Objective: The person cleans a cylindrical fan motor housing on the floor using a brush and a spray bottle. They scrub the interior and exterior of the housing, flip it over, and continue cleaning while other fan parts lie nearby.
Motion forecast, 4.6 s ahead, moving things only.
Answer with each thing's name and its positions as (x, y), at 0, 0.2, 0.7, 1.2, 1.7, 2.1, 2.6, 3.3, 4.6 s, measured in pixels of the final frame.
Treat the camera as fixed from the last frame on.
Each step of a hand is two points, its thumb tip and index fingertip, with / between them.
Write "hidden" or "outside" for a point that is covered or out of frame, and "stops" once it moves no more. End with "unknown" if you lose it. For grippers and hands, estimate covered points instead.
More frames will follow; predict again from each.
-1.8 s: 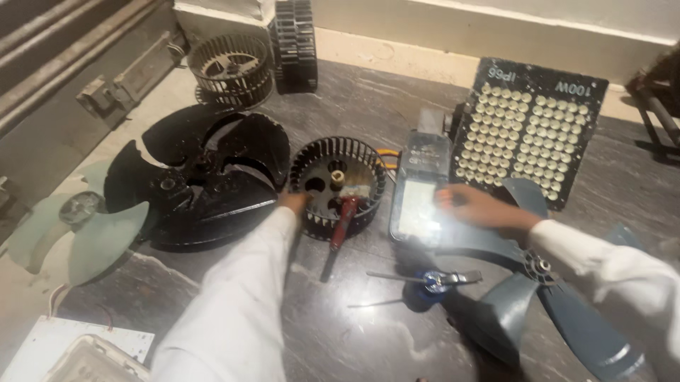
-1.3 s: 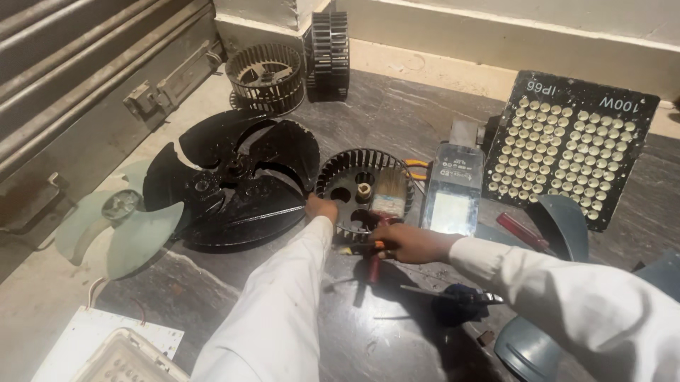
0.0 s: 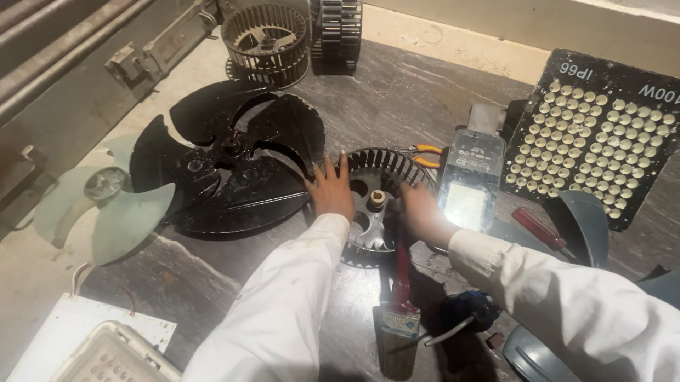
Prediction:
small orange-handled brush: (403, 186) (404, 181) (393, 179) (397, 181) (401, 184) (397, 184) (404, 189) (398, 194) (426, 172)
left hand: (345, 191)/(341, 146) (341, 188)/(342, 149) (339, 188)/(341, 148) (340, 193)/(341, 151) (337, 190)/(341, 151) (339, 191)/(344, 151) (341, 192)/(345, 151) (339, 194)/(340, 155) (342, 189)/(337, 179)
right hand: (403, 210)/(405, 195) (404, 204)/(404, 188) (388, 207)/(397, 187) (399, 212)/(405, 185) (409, 196)/(404, 196) (400, 193)/(399, 190) (407, 197)/(400, 188) (399, 203)/(393, 200) (440, 192)/(430, 172)

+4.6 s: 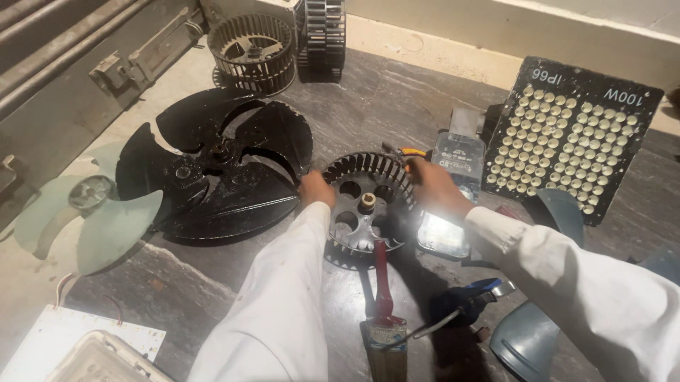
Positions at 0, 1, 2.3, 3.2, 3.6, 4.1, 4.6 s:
black cylindrical blower wheel: (367, 208) (365, 187) (398, 177) (375, 204) (392, 191) (398, 191) (394, 187)
small orange-handled brush: (405, 166) (436, 169) (415, 193) (383, 241) (388, 232) (384, 228) (399, 240)
left hand: (326, 185)/(321, 175) (390, 186)/(374, 113) (373, 223)/(376, 151) (335, 194)/(327, 186) (359, 159)/(355, 140) (364, 175)/(352, 143) (355, 175)/(348, 153)
right hand: (419, 184)/(409, 165) (434, 176)/(439, 162) (410, 211)/(409, 183) (388, 247)/(385, 237) (392, 238)/(388, 226) (389, 236)/(388, 226) (399, 245)/(401, 240)

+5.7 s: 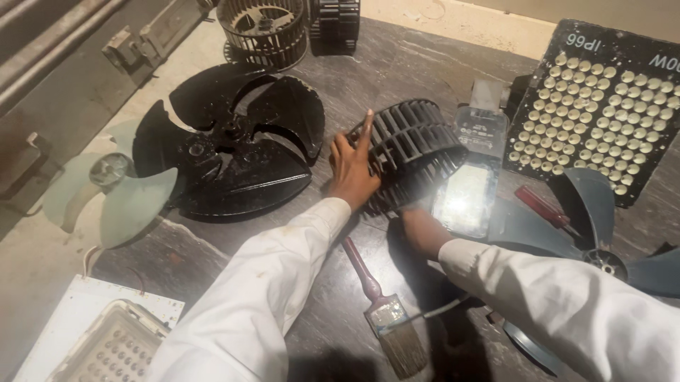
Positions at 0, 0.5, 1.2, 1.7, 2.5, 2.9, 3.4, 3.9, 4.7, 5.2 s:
black cylindrical blower wheel: (405, 155) (394, 142) (390, 139) (393, 138) (408, 148) stops
small orange-handled brush: (397, 209) (387, 201) (382, 197) (390, 189) (444, 234) (414, 231) (394, 231) (363, 222) (365, 235) (369, 233)
blue oil can with long spout: (469, 294) (469, 294) (469, 294) (469, 294) (469, 294) (469, 294) (469, 294) (450, 297) (454, 303) (469, 282)
left hand: (373, 178)/(370, 112) (362, 169)/(353, 101) (358, 167)/(345, 97) (362, 163)/(352, 96) (402, 226)/(402, 221) (431, 257)/(430, 265) (399, 259)/(403, 268) (366, 239)/(368, 248) (367, 243)/(364, 266) (371, 239)/(360, 247)
right hand: (403, 226)/(405, 222) (394, 220)/(398, 210) (387, 214)/(392, 204) (393, 207)/(394, 196) (441, 221)/(429, 235) (418, 225)/(407, 224) (510, 297)/(492, 278) (478, 271)/(465, 288) (477, 255)/(470, 289) (486, 253)/(485, 290)

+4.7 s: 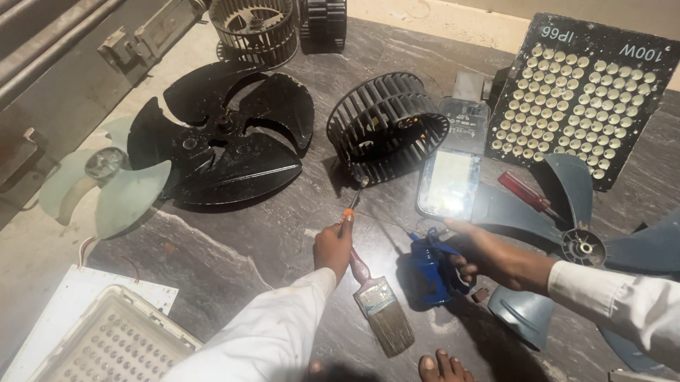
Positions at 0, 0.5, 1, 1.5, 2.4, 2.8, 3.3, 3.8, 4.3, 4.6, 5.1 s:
blue oil can with long spout: (432, 270) (446, 248) (450, 246) stops
left hand: (350, 217)/(349, 241) (355, 213)/(346, 225) (360, 216)/(348, 229) (359, 211)/(350, 226) (361, 211)/(352, 228) stops
right hand: (450, 220)/(445, 253) (457, 217)/(459, 253) (464, 224)/(447, 243) (461, 224)/(437, 229) (456, 222)/(434, 228) (455, 224)/(440, 233) (461, 233)/(438, 223) (457, 230)/(436, 229) (461, 236)/(438, 220) (460, 233)/(437, 226) (459, 228)/(437, 230)

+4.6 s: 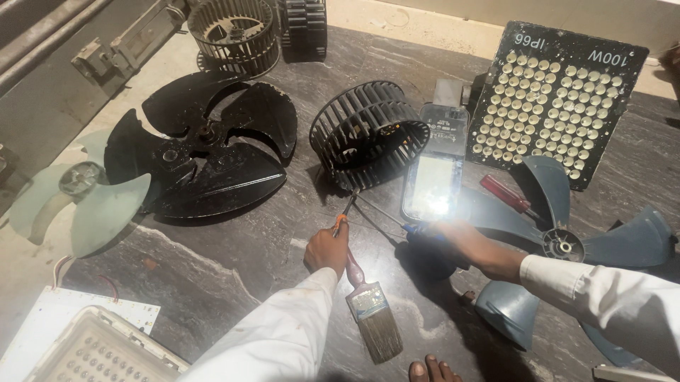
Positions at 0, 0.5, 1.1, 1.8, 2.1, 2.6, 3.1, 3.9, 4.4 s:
black cylindrical blower wheel: (369, 135) (369, 135) (369, 135) (369, 135) (369, 135) (369, 135) (369, 135) (369, 130) (362, 120)
small orange-handled brush: (342, 216) (344, 217) (343, 217) (343, 218) (343, 218) (352, 208) (384, 165) (382, 186) (380, 186)
left hand: (345, 221)/(336, 239) (346, 222)/(336, 241) (346, 221)/(336, 241) (346, 222)/(338, 244) (346, 222)/(338, 242) (352, 210)/(351, 238) (380, 177)/(388, 197) (354, 140)/(332, 84) (337, 134)/(332, 75)
right hand: (442, 239)/(420, 233) (441, 233)/(420, 236) (450, 244)/(428, 229) (448, 243)/(426, 230) (463, 239)/(443, 232) (465, 226)/(456, 216) (383, 164)/(377, 183) (381, 189)/(387, 185) (379, 190)/(386, 184)

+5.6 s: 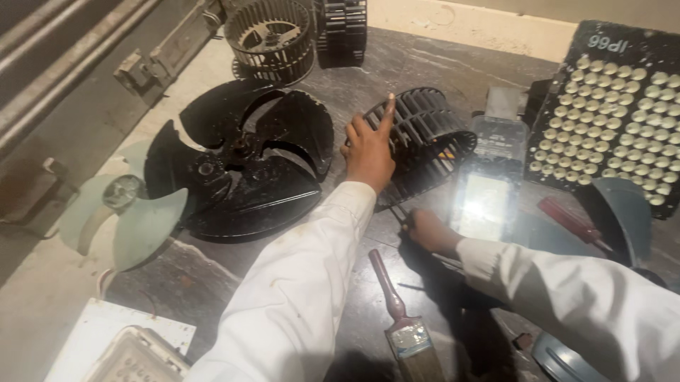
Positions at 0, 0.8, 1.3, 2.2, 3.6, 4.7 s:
small orange-handled brush: (406, 215) (406, 202) (412, 211) (406, 207) (398, 226) (390, 200)
left hand: (379, 153)/(394, 97) (389, 149)/(399, 92) (389, 152)/(398, 92) (372, 150)/(384, 91) (366, 142)/(379, 89) (373, 143)/(385, 90)
right hand: (402, 225)/(405, 227) (401, 222)/(409, 212) (407, 225)/(414, 221) (404, 225)/(411, 218) (399, 237)/(408, 232) (380, 222)/(385, 213)

